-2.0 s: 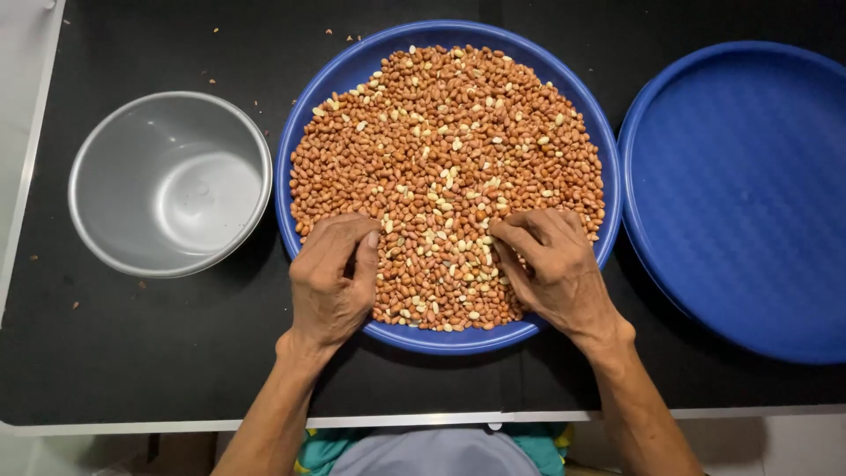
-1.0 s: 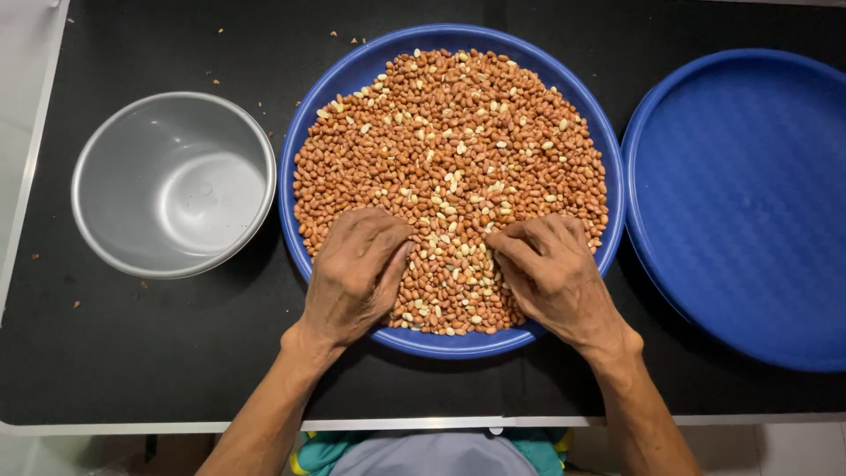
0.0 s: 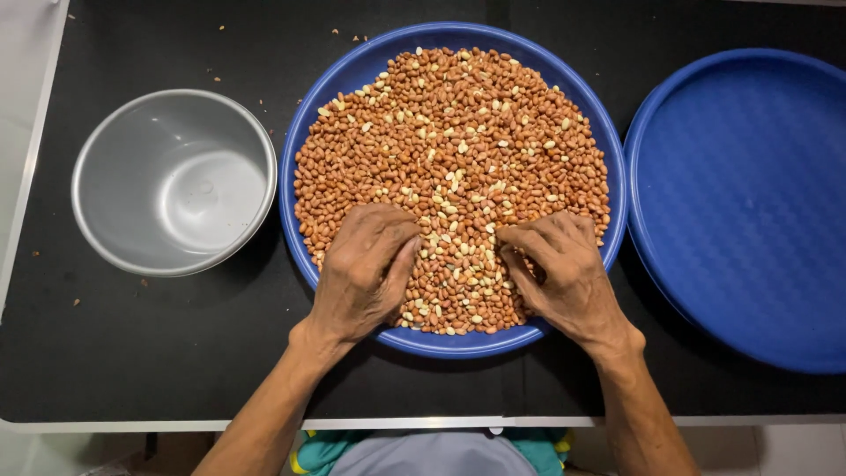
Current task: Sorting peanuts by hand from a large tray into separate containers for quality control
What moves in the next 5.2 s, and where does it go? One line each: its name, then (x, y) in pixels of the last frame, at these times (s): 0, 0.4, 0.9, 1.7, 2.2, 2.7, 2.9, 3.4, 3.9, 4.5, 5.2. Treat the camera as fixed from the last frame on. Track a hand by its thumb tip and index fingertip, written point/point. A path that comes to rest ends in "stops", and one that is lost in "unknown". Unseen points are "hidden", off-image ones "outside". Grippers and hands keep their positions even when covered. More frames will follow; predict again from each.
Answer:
pale peanut: hidden hidden hidden hidden hidden (682, 209) (669, 210) (675, 215) (676, 185) stops
left hand: (421, 241)/(423, 234) (416, 236)/(420, 233) (416, 237)/(418, 236) (415, 238)/(417, 239) (412, 240)/(417, 239) (408, 237)/(410, 238) (405, 235)/(407, 236) (388, 232)/(398, 236) (408, 225)/(411, 216) (406, 225)/(411, 218) (408, 230)/(411, 226)
right hand: (506, 250)/(497, 239) (517, 245)/(515, 220) (503, 252)/(494, 249) (481, 258)/(489, 253) (508, 251)/(501, 245) (689, 214)/(687, 214) (676, 218)/(673, 217) (692, 219)/(687, 217) (560, 249)/(561, 231) (493, 267)/(486, 254) (484, 264)/(474, 258)

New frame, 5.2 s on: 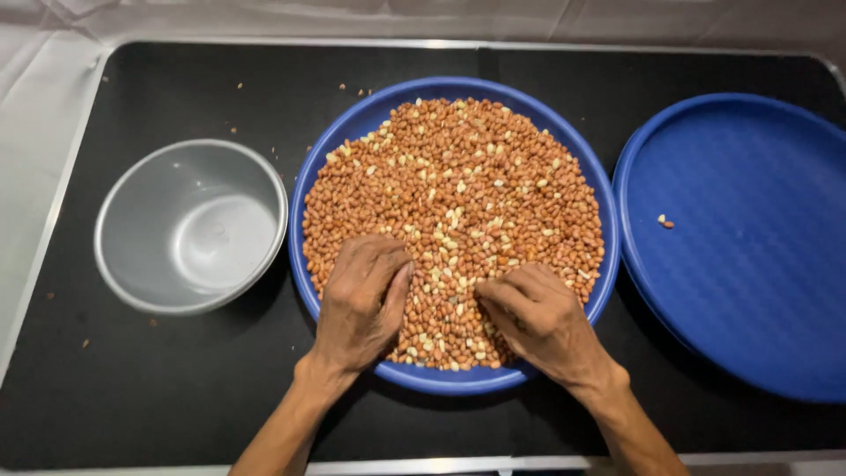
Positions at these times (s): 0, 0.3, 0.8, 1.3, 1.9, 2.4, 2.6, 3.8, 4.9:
pale peanut: hidden hidden hidden hidden (522, 279) (579, 265) (615, 259) (707, 250) (707, 250)
left hand: (411, 265)/(413, 261) (410, 266)/(410, 264) (409, 268)/(409, 263) (411, 266)/(413, 265) (409, 265)/(413, 266) (408, 267)/(410, 263) (407, 267)/(411, 265) (502, 303)/(494, 299) (228, 222)/(232, 205)
right hand: (485, 297)/(475, 291) (494, 300)/(489, 286) (512, 292)/(513, 274) (506, 280)/(501, 271) (520, 279)/(519, 276) (572, 271)/(581, 266) (615, 258)/(620, 257) (553, 298)/(546, 281) (531, 332)/(533, 306)

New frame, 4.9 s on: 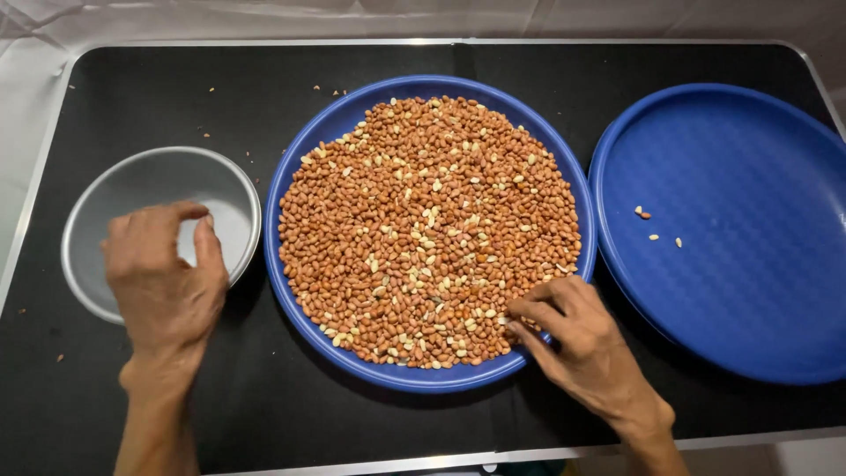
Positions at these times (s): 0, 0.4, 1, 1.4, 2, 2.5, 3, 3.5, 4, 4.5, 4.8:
small reddish peanut: (210, 218) (171, 283) stops
pale peanut: hidden hidden (635, 241) (652, 218) stops
pale peanut: hidden hidden hidden hidden hidden hidden hidden (479, 315) (513, 298) (507, 302) (508, 306)
left hand: (198, 229)/(201, 212) (433, 300)/(426, 288) (459, 312)/(453, 309) (443, 301)/(441, 296) (437, 299)/(440, 297) (437, 301)/(440, 297) (432, 299)/(435, 294) (455, 315)/(455, 306) (443, 308)/(447, 297) (428, 298)/(433, 287) (432, 296)/(436, 291)
right hand: (508, 329)/(509, 304) (489, 315)/(495, 312) (652, 249)/(669, 222) (476, 325)/(468, 304) (564, 292)/(562, 278) (515, 335)/(513, 316) (468, 333)/(475, 326) (487, 322)/(488, 315) (519, 305)/(516, 295) (510, 311)/(512, 300) (509, 315)/(511, 302)

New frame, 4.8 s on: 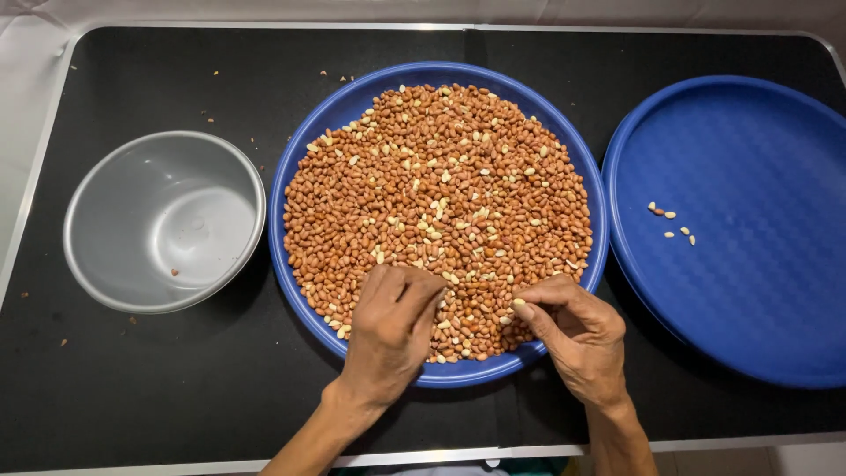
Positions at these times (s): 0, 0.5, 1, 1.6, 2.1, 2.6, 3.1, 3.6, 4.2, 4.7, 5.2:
pale peanut: (518, 303) (534, 300) (583, 278) (642, 238) (655, 265) stops
pale peanut: hidden hidden hidden hidden hidden hidden hidden hidden (671, 241) (624, 209) (624, 209)
left hand: (438, 289)/(443, 285) (396, 282)/(396, 275) (167, 218)/(159, 210) (350, 265)/(345, 250) (405, 279)/(403, 273) (423, 286)/(434, 267) (422, 288)/(416, 278) (174, 214)/(170, 218) (276, 237)/(272, 222) (395, 264)/(393, 253) (391, 247)/(403, 237)
right hand: (517, 311)/(519, 298) (536, 306)/(533, 303) (585, 281)/(582, 290) (675, 238)/(685, 228) (452, 280)/(449, 264) (451, 282)/(448, 271) (450, 279)/(456, 276) (455, 277)/(468, 273) (678, 243)/(683, 245) (556, 263)/(563, 245) (440, 264)/(421, 249)

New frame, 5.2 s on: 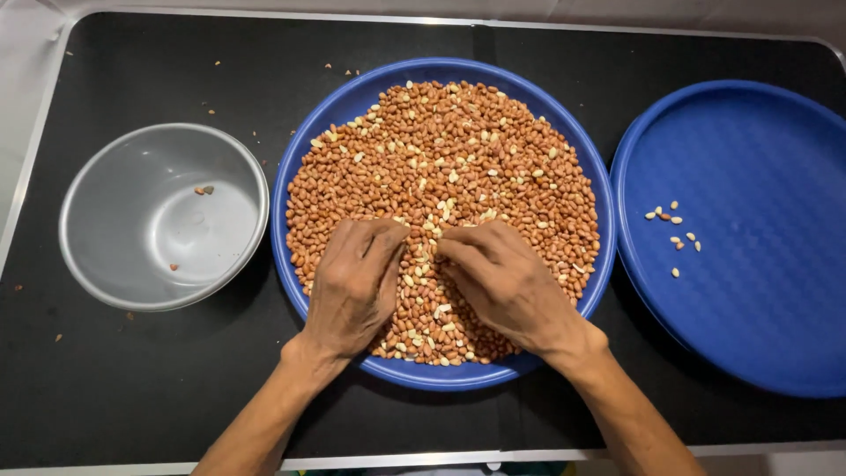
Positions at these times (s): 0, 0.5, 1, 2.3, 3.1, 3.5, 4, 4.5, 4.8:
reddish-brown peanut: hidden hidden (497, 235) (525, 216) hidden hidden hidden (659, 225) (659, 225)
left hand: (400, 245)/(413, 236) (398, 245)/(408, 236) (409, 249)/(416, 243) (406, 229)/(416, 230) (400, 229)/(408, 236) (170, 183)/(163, 190) (287, 215)/(284, 204) (401, 257)/(406, 254) (393, 254)/(397, 254)
right hand: (449, 264)/(431, 248) (465, 263)/(448, 259) (501, 243)/(510, 230) (532, 219)/(531, 208) (573, 207)/(575, 193) (737, 213)/(746, 212) (608, 225)/(616, 214) (444, 266)/(431, 253) (447, 264)/(438, 260)

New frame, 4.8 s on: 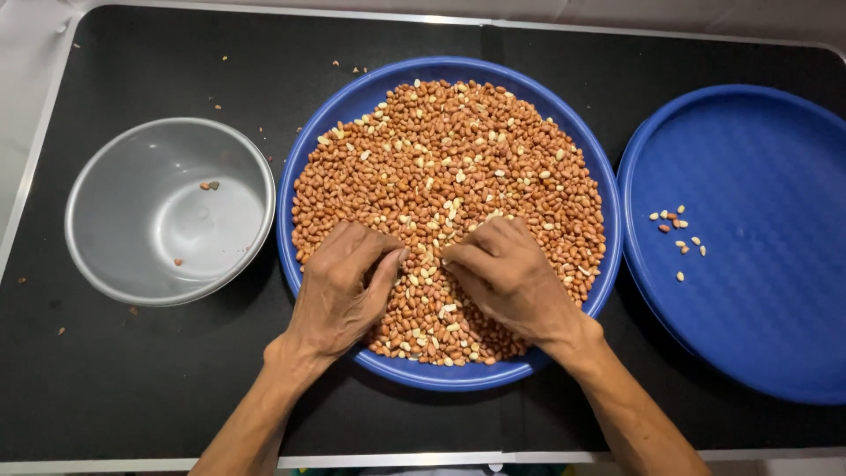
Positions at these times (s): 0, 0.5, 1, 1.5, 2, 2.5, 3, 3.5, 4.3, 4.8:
pale peanut: hidden (527, 256) (655, 216) (787, 174) stops
left hand: (401, 252)/(405, 252) (412, 251)/(416, 252) (390, 243)/(388, 242) (426, 262)/(422, 254) (440, 260)/(440, 261) (423, 245)/(430, 244) (411, 218)/(416, 221) (434, 233)/(439, 235) (259, 195)/(265, 194) (379, 238)/(392, 237)
right hand: (454, 263)/(445, 259) (525, 259)/(527, 250) (650, 218)/(665, 218) (551, 260)/(558, 239) (491, 267)/(486, 259) (496, 266)/(487, 256) (493, 268)/(486, 261) (494, 270)/(487, 261) (499, 265)/(504, 253) (510, 256)/(501, 248)

